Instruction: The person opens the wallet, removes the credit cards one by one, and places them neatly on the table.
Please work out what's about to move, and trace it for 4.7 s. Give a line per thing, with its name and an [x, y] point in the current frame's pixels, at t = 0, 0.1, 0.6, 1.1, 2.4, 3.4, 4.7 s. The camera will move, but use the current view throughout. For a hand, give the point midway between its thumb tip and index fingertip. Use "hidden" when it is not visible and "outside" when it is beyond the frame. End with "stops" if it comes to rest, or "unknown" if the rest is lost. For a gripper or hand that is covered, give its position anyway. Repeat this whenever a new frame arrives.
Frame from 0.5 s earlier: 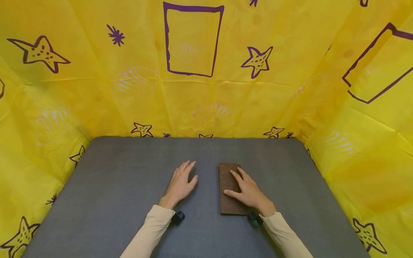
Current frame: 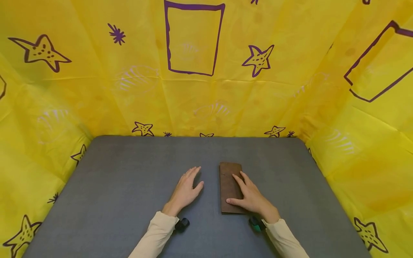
brown leather wallet: [234, 188] [234, 188] [234, 188] [233, 187] [235, 188] [235, 188] [243, 188]
left hand: [199, 176] [201, 178] [208, 185] [212, 191] [221, 199] stops
right hand: [228, 188] [229, 190] [231, 200] [232, 202] [240, 204] [240, 206] [255, 204]

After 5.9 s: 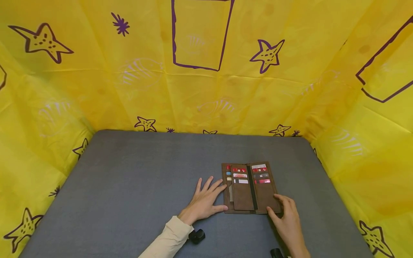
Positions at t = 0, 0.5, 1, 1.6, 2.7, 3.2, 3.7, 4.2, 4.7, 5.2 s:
right hand: [271, 204] [257, 206] [245, 207] [245, 205] [247, 206] [257, 204] [267, 200] [265, 200] [259, 195] [260, 194]

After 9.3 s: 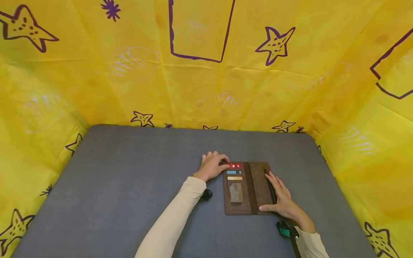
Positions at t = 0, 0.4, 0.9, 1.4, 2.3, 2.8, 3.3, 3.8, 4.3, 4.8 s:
red VIP card: [234, 166] [234, 166] [234, 166] [234, 164] [233, 161] [230, 153] [221, 149] [214, 155] [209, 160] [204, 162]
left hand: [227, 166] [229, 166] [228, 165] [229, 164] [226, 158] [220, 147] [208, 145] [207, 149] [203, 158] [196, 161]

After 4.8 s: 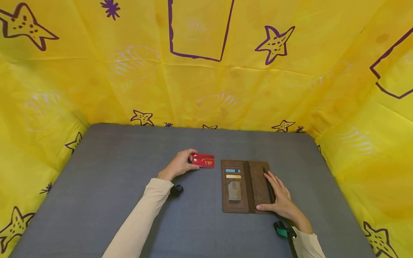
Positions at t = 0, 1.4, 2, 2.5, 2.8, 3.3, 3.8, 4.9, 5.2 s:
red VIP card: [203, 161] [165, 152] [149, 152] [144, 151] stops
left hand: [196, 160] [155, 152] [139, 152] stops

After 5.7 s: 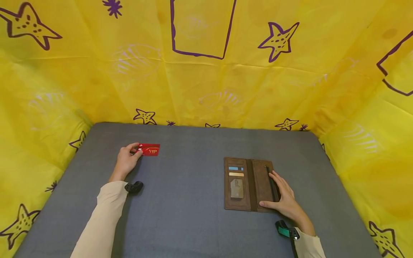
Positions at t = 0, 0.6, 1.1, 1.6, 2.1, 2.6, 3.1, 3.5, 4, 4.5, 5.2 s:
left hand: [136, 148] [155, 147] [175, 152] [194, 156] [207, 160] [217, 164] [227, 168] stops

